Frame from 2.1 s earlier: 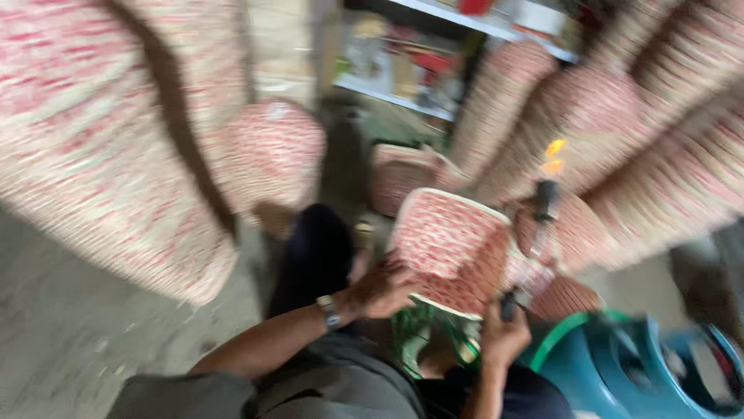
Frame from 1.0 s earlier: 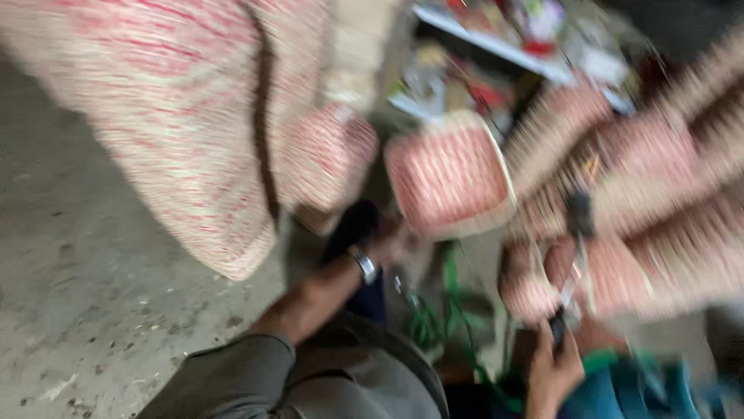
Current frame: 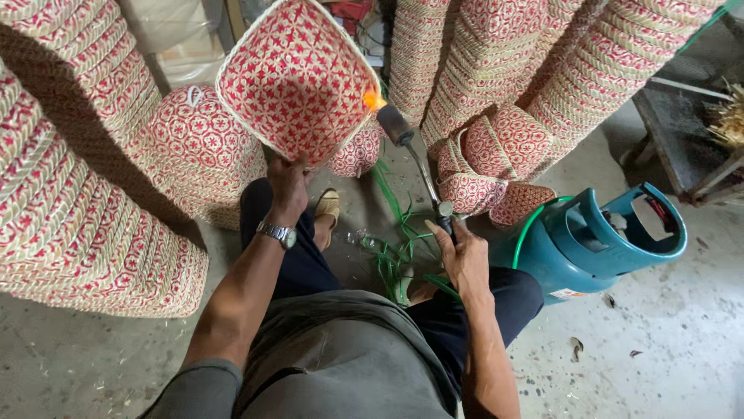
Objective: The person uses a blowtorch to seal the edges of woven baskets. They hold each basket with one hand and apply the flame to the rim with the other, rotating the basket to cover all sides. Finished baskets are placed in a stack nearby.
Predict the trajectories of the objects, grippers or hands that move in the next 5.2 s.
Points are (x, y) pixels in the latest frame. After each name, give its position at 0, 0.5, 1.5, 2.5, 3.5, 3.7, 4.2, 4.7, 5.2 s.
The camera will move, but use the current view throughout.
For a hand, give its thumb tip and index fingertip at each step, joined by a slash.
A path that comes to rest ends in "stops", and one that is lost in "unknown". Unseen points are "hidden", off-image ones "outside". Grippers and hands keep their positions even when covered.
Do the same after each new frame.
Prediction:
red and cream woven basket: (299, 84) (305, 96) (335, 126) (358, 156) (378, 162) (377, 157) (374, 154) (389, 161) (412, 195)
gas blowtorch: (424, 177) (425, 175) (434, 172) (434, 164) (414, 188) (396, 188) (379, 180) (468, 159) (508, 147)
left hand: (306, 153)/(296, 138) (295, 157)/(292, 148) (298, 165)/(295, 165) (314, 177)/(307, 176) (333, 191)/(331, 188) (333, 189)/(334, 186) (338, 193)/(341, 188) (366, 213)/(353, 187) (351, 221)/(359, 226)
right hand: (433, 228)/(444, 217) (436, 224)/(445, 220) (443, 216)/(451, 218) (444, 211)/(453, 222) (414, 226)/(428, 230) (411, 225)/(420, 223) (404, 225)/(411, 219) (432, 207)/(437, 225) (471, 199)/(475, 210)

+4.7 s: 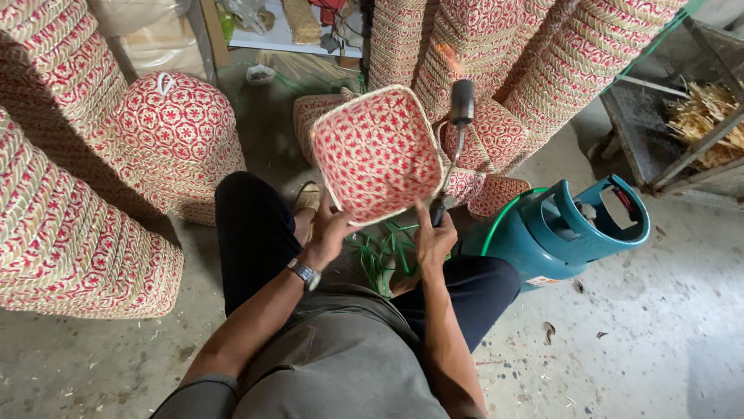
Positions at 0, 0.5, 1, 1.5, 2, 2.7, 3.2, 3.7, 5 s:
red and cream woven basket: (377, 155) (399, 189) (387, 210) (358, 165) (350, 159) (344, 155) (340, 147) (323, 124) (305, 110)
gas blowtorch: (455, 154) (493, 141) (459, 137) (367, 196) (365, 193) (376, 163) (363, 176) (369, 185) (401, 172)
left hand: (353, 207)/(340, 181) (338, 215)/(346, 221) (334, 208)/(340, 205) (325, 198)/(332, 198) (319, 198)/(317, 186) (321, 197)/(317, 183) (321, 194)/(321, 182) (310, 182)/(301, 171) (298, 177)/(293, 164)
right hand: (420, 201)/(424, 219) (458, 194)/(461, 204) (443, 197)/(453, 204) (393, 230)/(399, 219) (388, 226)/(399, 216) (390, 213)/(405, 206) (382, 214)/(397, 204) (386, 224)/(399, 218) (413, 215)/(427, 210)

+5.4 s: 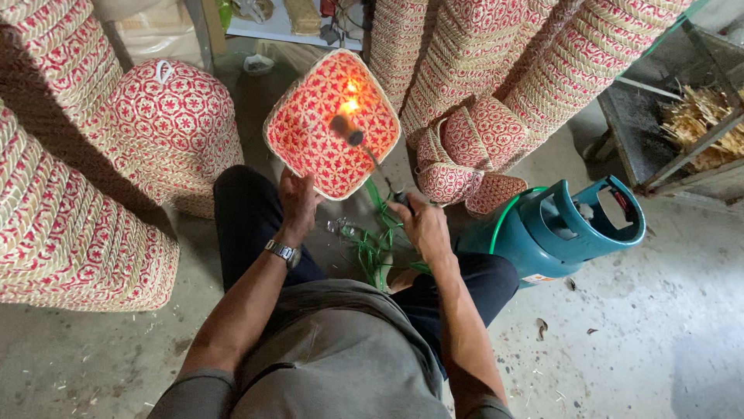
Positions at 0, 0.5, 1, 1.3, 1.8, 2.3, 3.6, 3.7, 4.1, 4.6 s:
red and cream woven basket: (332, 123) (317, 102) (321, 121) (339, 135) (360, 147) (330, 119) (333, 109) (330, 111) (317, 129) (308, 117)
gas blowtorch: (375, 166) (421, 173) (423, 172) (413, 162) (386, 157) (432, 168) (421, 168) (411, 171) (423, 159) (439, 152)
left hand: (311, 174)/(300, 160) (282, 134)/(286, 129) (277, 124)/(262, 142) (290, 132)/(278, 147) (312, 141)/(302, 154) (287, 87)/(278, 90) (321, 109)/(329, 94) (314, 109)/(319, 96) (287, 97)/(282, 106) (247, 86)/(253, 88)
right hand: (396, 205)/(408, 200) (437, 224)/(445, 217) (437, 218)/(442, 217) (427, 211)/(434, 220) (413, 212)/(419, 202) (455, 223)/(452, 242) (440, 219)/(443, 240) (438, 219)/(438, 234) (453, 202)/(454, 224) (481, 201)/(480, 225)

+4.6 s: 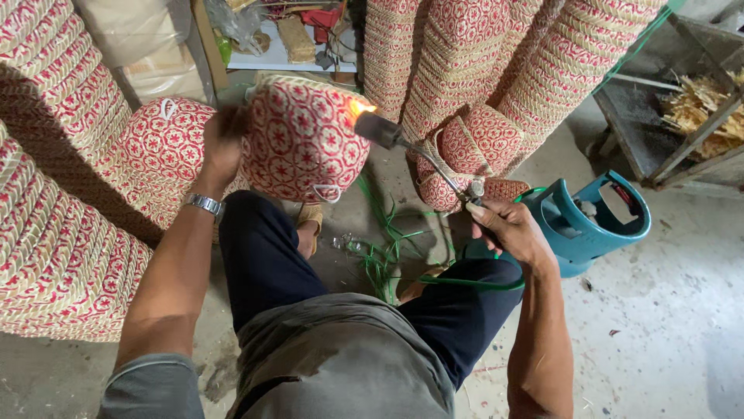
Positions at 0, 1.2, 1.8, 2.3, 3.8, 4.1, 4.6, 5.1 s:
red and cream woven basket: (305, 137) (289, 134) (275, 98) (285, 91) (313, 138) (318, 133) (310, 129) (290, 113)
gas blowtorch: (431, 162) (437, 162) (427, 177) (406, 183) (430, 152) (418, 156) (396, 186) (404, 195)
left hand: (244, 113)/(251, 114) (212, 105)/(231, 103) (209, 119)/(223, 103) (226, 121)/(240, 102) (262, 134)/(269, 133) (279, 137)/(282, 143) (275, 134)/(282, 133) (241, 131)/(250, 114)
right hand: (475, 207)/(477, 231) (483, 209)/(477, 224) (469, 223)/(472, 244) (439, 229)/(438, 239) (461, 195)/(465, 218) (448, 198)/(456, 215) (436, 219)/(441, 210) (440, 230)/(448, 248)

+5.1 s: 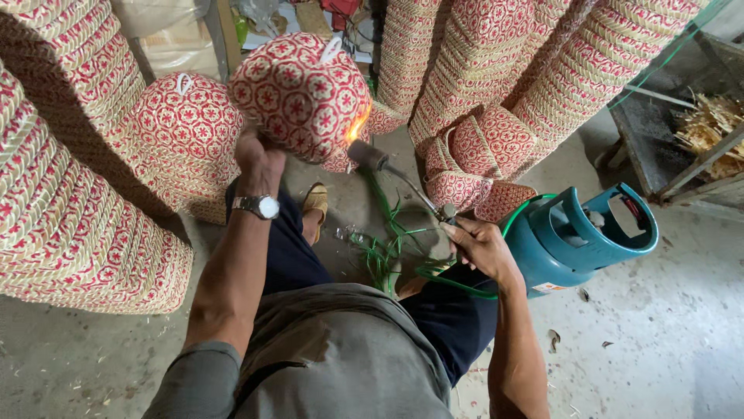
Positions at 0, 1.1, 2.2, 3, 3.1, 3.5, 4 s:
red and cream woven basket: (301, 99) (311, 114) (307, 94) (336, 115) (326, 111) (325, 109) (344, 121)
gas blowtorch: (414, 189) (458, 157) (429, 191) (407, 160) (399, 180) (436, 186) (429, 158)
left hand: (251, 115)/(261, 98) (233, 92)/(241, 85) (251, 113)/(257, 85) (298, 113)/(306, 113) (289, 112)/(299, 108) (287, 111)/(289, 97) (325, 112)/(327, 121)
right hand: (448, 226)/(454, 245) (495, 205)/(489, 224) (464, 228)/(466, 249) (444, 205)/(448, 224) (440, 217)/(440, 228) (466, 222)/(469, 245) (471, 200)/(470, 219)

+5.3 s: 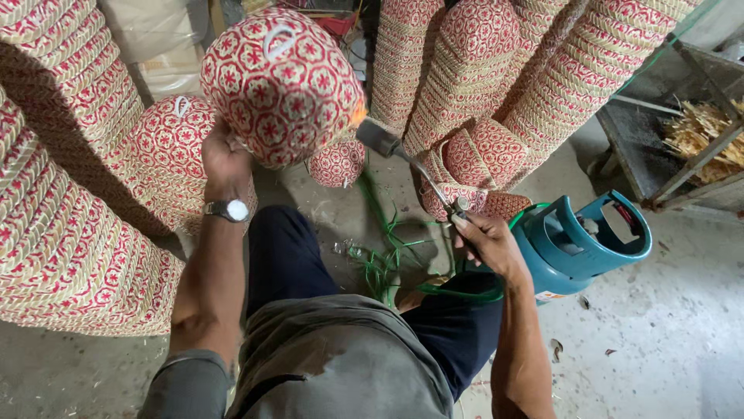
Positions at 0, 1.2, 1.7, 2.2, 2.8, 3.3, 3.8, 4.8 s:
red and cream woven basket: (282, 87) (297, 96) (309, 83) (366, 132) (382, 220) (360, 234) (324, 173) (323, 116)
gas blowtorch: (427, 178) (436, 160) (446, 129) (455, 130) (463, 160) (441, 162) (447, 155) (363, 192)
left hand: (216, 116)/(226, 104) (309, 128)/(313, 121) (321, 165)/(331, 151) (373, 209)/(383, 192) (365, 202)/(355, 169) (319, 204)/(310, 215) (294, 202)/(293, 192) (313, 176)/(290, 153)
right hand: (459, 218)/(459, 240) (473, 206)/(480, 227) (468, 178)/(471, 192) (425, 187)/(430, 200) (439, 214)/(444, 229) (430, 219)/(446, 216) (449, 213)/(457, 203) (395, 223)/(403, 213)

